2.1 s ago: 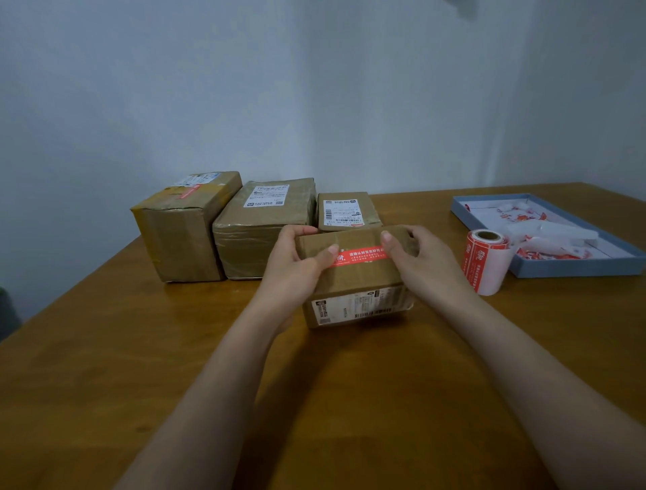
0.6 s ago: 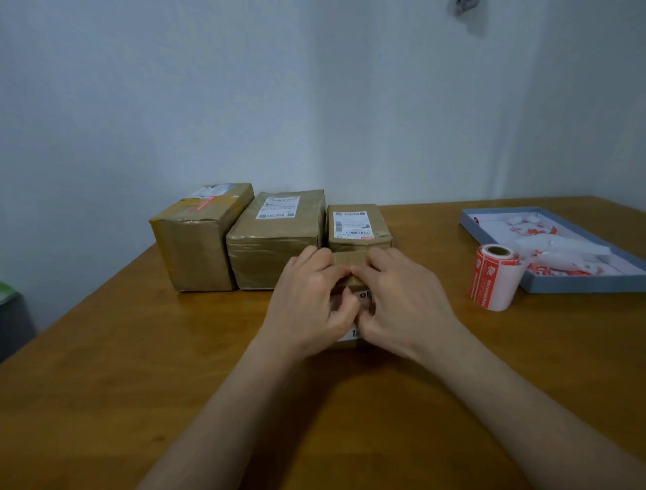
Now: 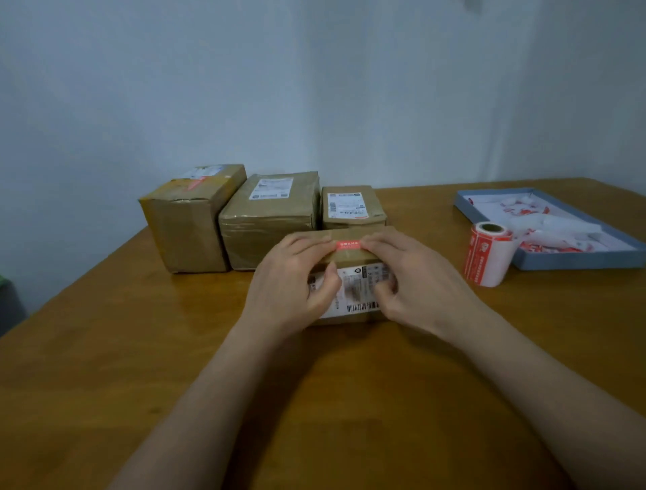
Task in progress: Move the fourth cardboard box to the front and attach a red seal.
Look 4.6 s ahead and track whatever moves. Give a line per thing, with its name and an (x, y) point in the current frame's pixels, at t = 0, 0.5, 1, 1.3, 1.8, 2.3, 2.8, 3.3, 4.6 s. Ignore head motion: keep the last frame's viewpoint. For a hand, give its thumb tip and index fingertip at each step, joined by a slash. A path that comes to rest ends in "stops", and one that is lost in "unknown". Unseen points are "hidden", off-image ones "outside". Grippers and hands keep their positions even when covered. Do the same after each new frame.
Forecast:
small cardboard box with white shipping label: (350, 275) (349, 282) (337, 275) (340, 273) (361, 260) (351, 288) (361, 261) (333, 251) (351, 265)
red seal sticker: hidden hidden hidden hidden (408, 295) (396, 309) (407, 260) (329, 218) (358, 238)
left hand: (337, 264)/(336, 245) (336, 260)/(334, 261) (310, 261)/(288, 230) (308, 253)/(287, 227) (296, 249)/(292, 235) (270, 234)/(281, 244) (325, 250)/(310, 233) (298, 224)/(293, 199) (342, 261)/(330, 222)
right hand: (371, 276)/(357, 237) (378, 277)/(369, 244) (399, 289)/(401, 244) (394, 286)/(385, 248) (419, 246)/(403, 240) (416, 260)/(400, 268) (419, 231)/(408, 209) (380, 211)/(366, 201) (345, 204)/(336, 207)

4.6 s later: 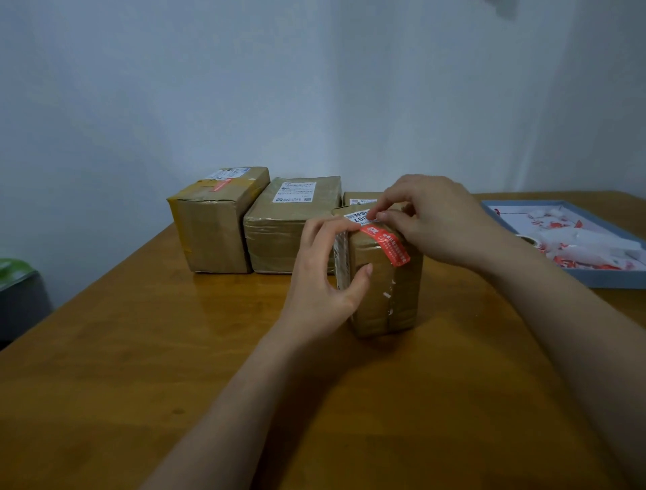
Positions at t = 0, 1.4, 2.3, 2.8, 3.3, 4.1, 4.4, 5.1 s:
left hand: (369, 266)/(359, 226) (371, 213)/(362, 229) (368, 210)/(367, 222) (366, 206)/(363, 213) (371, 210)/(365, 212) (378, 211)/(377, 213) (364, 227)/(357, 193) (363, 248)/(368, 228)
right hand: (375, 208)/(365, 211) (383, 222)/(369, 222) (377, 218)/(368, 218) (386, 205)/(372, 210) (402, 219)/(388, 217) (389, 235)/(383, 228) (392, 232)/(389, 229) (399, 235)/(392, 237)

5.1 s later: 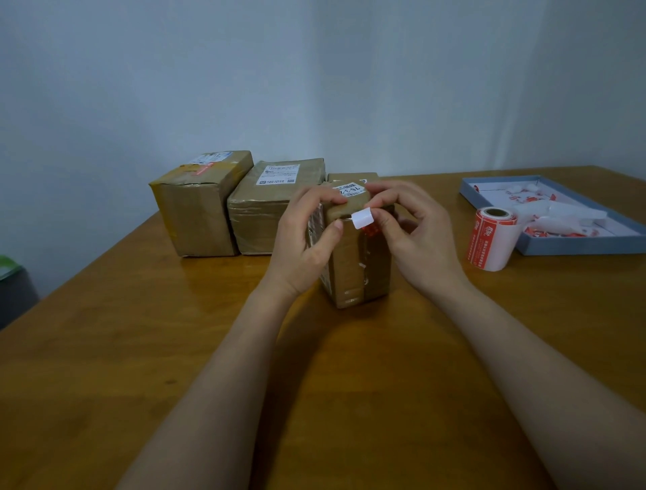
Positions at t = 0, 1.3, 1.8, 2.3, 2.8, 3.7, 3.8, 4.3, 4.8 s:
small cardboard box with white shipping label: (354, 245) (353, 245) (353, 240) (330, 243) (361, 259) stops
red seal sticker: (365, 220) (380, 218) (413, 188) (417, 186) (417, 195) (378, 199) (376, 199) (373, 203) (366, 188)
left hand: (341, 221)/(346, 203) (338, 208)/(341, 202) (341, 208)/(341, 198) (282, 187)/(286, 198) (302, 203)/(310, 210) (359, 189)/(348, 182) (355, 189)/(350, 185) (351, 189)/(345, 185) (356, 188)/(360, 186)
right hand: (375, 208)/(368, 210) (386, 208)/(380, 206) (411, 201)/(419, 177) (410, 198)/(425, 178) (423, 193)/(423, 184) (369, 210)/(371, 192) (369, 209)/(371, 191) (368, 213)/(365, 194) (371, 183)/(376, 185)

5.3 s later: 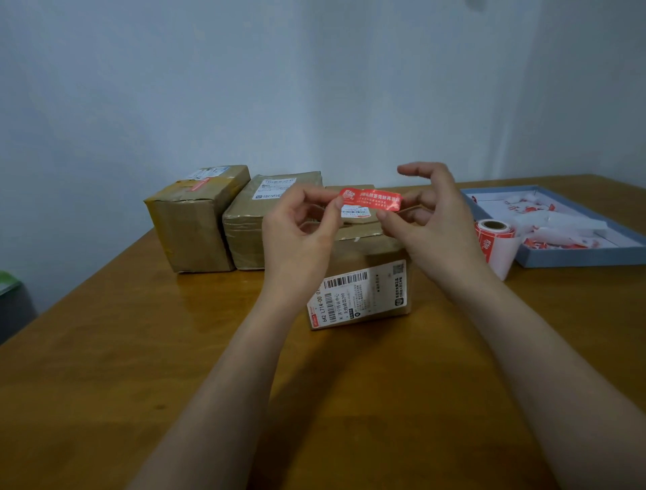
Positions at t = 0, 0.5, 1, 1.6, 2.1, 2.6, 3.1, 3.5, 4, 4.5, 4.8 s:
red seal sticker: (370, 199) (360, 197) (355, 210) (355, 206) (351, 219) (353, 230) (355, 235) stops
left hand: (342, 198)/(342, 198) (336, 198)/(336, 197) (348, 202)/(339, 199) (331, 194)/(327, 201) (325, 215)/(323, 225) (326, 227)/(326, 240) (329, 230)/(329, 243) (331, 230)/(328, 243) (332, 233)/(328, 243) (331, 235)/(329, 244) (336, 239)/(330, 242)
right hand: (375, 209)/(397, 169) (383, 195)/(375, 204) (371, 196)/(373, 216) (378, 205)/(384, 216) (370, 200)/(373, 213) (370, 210)/(373, 226) (371, 216)/(377, 234) (370, 222)/(376, 232) stops

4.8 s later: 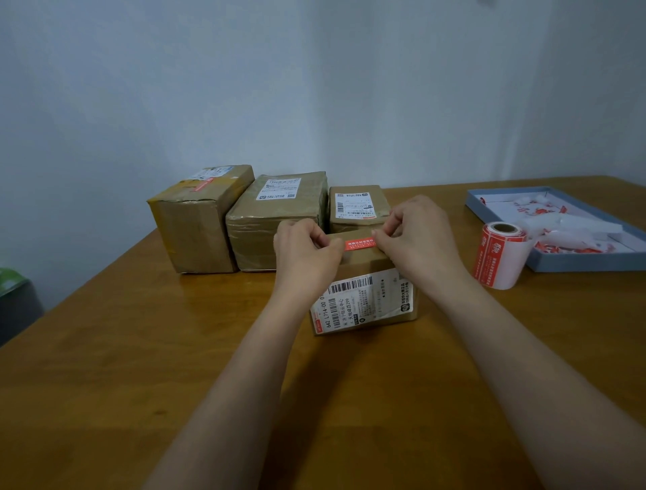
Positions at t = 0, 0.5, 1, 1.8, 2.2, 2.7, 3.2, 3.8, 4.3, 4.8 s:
left hand: (340, 241)/(335, 244) (334, 244)/(300, 224) (332, 245)/(321, 220) (357, 256)/(353, 234) (361, 256)/(357, 238) (364, 264)/(351, 225) (368, 275)/(357, 224) (374, 281)/(359, 222) (374, 291)/(347, 230) (368, 292)/(339, 229)
right hand: (375, 225)/(380, 237) (375, 230)/(401, 219) (383, 230)/(382, 232) (379, 247)/(363, 234) (376, 250)/(366, 249) (368, 257)/(357, 227) (364, 272)/(356, 230) (374, 278)/(355, 230) (379, 275)/(367, 231) (392, 268)/(382, 219)

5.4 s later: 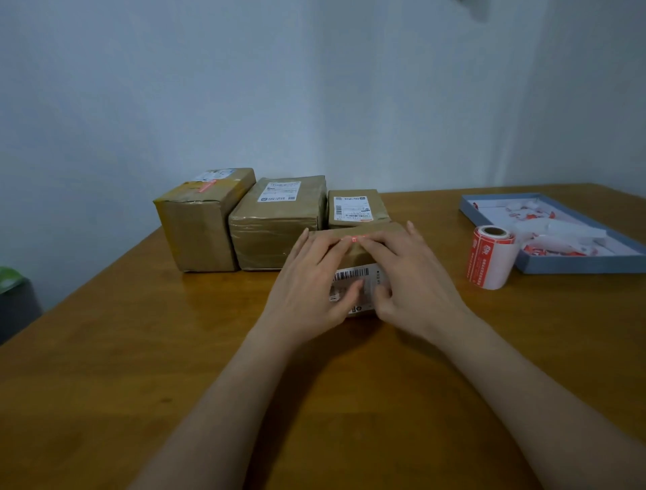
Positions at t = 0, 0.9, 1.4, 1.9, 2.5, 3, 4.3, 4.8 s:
small cardboard box with white shipping label: (356, 270) (357, 272) (357, 268) (357, 271) (357, 274) (356, 273) (358, 227) (408, 208)
left hand: (360, 276)/(351, 242) (361, 276)/(353, 246) (354, 278)/(340, 238) (346, 273)/(333, 246) (335, 268)/(332, 248) (326, 257)/(291, 221) (335, 246)/(326, 251) (382, 257)/(371, 228)
right hand: (375, 283)/(360, 241) (364, 277)/(354, 241) (373, 271)/(369, 234) (388, 269)/(376, 234) (399, 262)/(378, 238) (395, 262)/(423, 203) (388, 254)/(404, 222) (437, 220)/(442, 214)

